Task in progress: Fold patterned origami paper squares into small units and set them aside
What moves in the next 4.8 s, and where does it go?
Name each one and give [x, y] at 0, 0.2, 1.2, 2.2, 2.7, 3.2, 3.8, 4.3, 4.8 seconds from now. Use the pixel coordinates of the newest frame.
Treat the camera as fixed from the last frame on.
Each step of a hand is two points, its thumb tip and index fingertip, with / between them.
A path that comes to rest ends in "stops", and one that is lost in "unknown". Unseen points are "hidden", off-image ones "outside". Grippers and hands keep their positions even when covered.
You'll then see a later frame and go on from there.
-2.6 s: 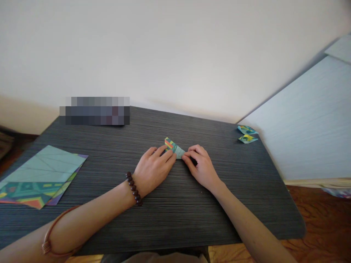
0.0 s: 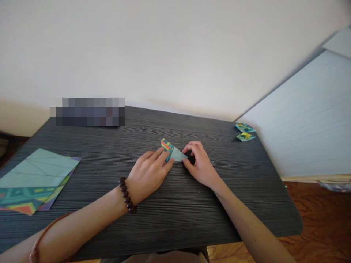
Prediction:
folded teal patterned origami paper: [174, 153] [174, 153] [174, 153] [173, 154] [173, 154] [174, 155] [174, 159] [173, 161] [172, 169]
left hand: [167, 165]/[173, 161] [167, 166]/[173, 161] [166, 160]/[169, 157] [164, 160]/[169, 155] [164, 158]/[172, 145] [171, 160]/[172, 147] [170, 163]/[169, 153] [171, 164]/[170, 156] [170, 166]/[168, 164]
right hand: [188, 159]/[184, 153] [191, 158]/[185, 152] [179, 162]/[182, 154] [180, 162]/[181, 154] [182, 160]/[182, 154] [180, 158]/[179, 149] [178, 161]/[178, 153] [177, 163]/[176, 155] [177, 163]/[178, 163]

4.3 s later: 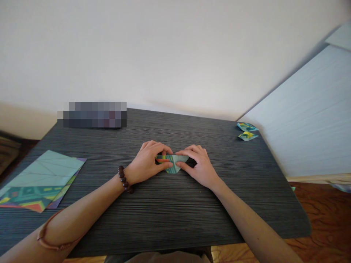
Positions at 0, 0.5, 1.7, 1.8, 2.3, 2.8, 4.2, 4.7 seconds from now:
folded teal patterned origami paper: [173, 162] [173, 169] [174, 166] stops
left hand: [172, 165]/[171, 157] [171, 166]/[169, 164] [168, 163]/[164, 163] [168, 163]/[165, 163] [167, 164]/[168, 162] [162, 163]/[171, 162] [160, 174]/[173, 165] [158, 174]/[171, 165]
right hand: [178, 164]/[177, 156] [178, 164]/[179, 164] [177, 162]/[179, 162] [178, 164]/[178, 162] [183, 162]/[179, 161] [188, 164]/[178, 163] [177, 162]/[179, 160] [192, 163]/[187, 159]

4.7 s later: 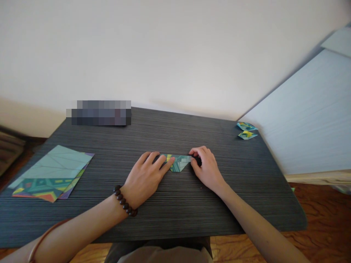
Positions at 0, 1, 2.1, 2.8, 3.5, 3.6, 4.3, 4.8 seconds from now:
left hand: [162, 169]/[174, 160] [171, 155]/[172, 151] [172, 157]/[174, 151] [167, 157]/[172, 149] [158, 153]/[168, 149] [165, 157]/[170, 147] [171, 160]/[172, 149] [171, 160]/[170, 157]
right hand: [194, 160]/[190, 155] [182, 156]/[185, 152] [196, 157]/[186, 149] [182, 157]/[183, 151] [183, 156]/[183, 152] [182, 155]/[183, 152] [180, 160]/[181, 154] [179, 162]/[180, 161]

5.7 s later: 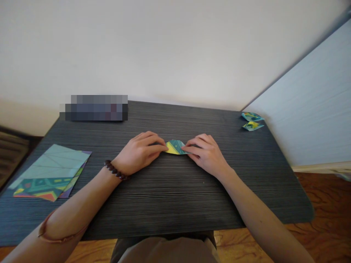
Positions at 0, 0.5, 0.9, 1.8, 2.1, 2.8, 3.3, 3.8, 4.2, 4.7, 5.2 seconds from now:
left hand: [161, 151]/[168, 150] [168, 155]/[171, 151] [166, 154]/[171, 151] [167, 152]/[174, 148] [166, 148]/[167, 149] [164, 148]/[169, 147] [165, 147]/[168, 148] [165, 148]/[164, 149] [164, 148]/[164, 148] [164, 148]/[163, 145] [164, 148]/[162, 145]

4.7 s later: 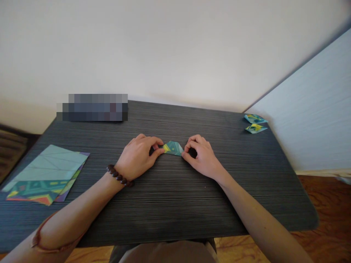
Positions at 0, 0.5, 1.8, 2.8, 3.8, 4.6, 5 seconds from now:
left hand: [164, 150]/[163, 147] [164, 151]/[162, 148] [162, 150]/[161, 147] [162, 150]/[161, 146] [161, 150]/[161, 147] [168, 153]/[167, 139] [168, 152]/[171, 140]
right hand: [183, 153]/[186, 154] [183, 153]/[183, 152] [178, 155]/[181, 144] [174, 152]/[179, 139] [189, 152]/[184, 142] [186, 151]/[181, 142] [178, 153]/[177, 152]

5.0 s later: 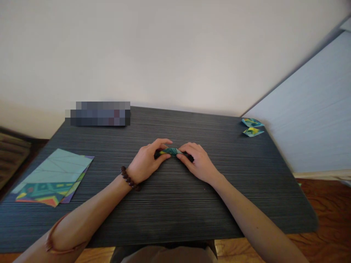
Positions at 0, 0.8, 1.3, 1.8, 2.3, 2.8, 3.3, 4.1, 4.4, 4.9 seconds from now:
left hand: [169, 155]/[171, 144] [167, 164]/[173, 159] [172, 163]/[170, 162] [167, 164]/[171, 162] [169, 159]/[171, 152] [169, 154]/[169, 148] [172, 161]/[174, 154] [173, 158]/[172, 154] [172, 156]/[173, 153] [169, 156]/[171, 152]
right hand: [179, 156]/[177, 155] [183, 157]/[184, 169] [177, 162]/[182, 164] [180, 160]/[178, 165] [179, 159]/[181, 152] [182, 155]/[183, 150] [182, 155]/[180, 151] stops

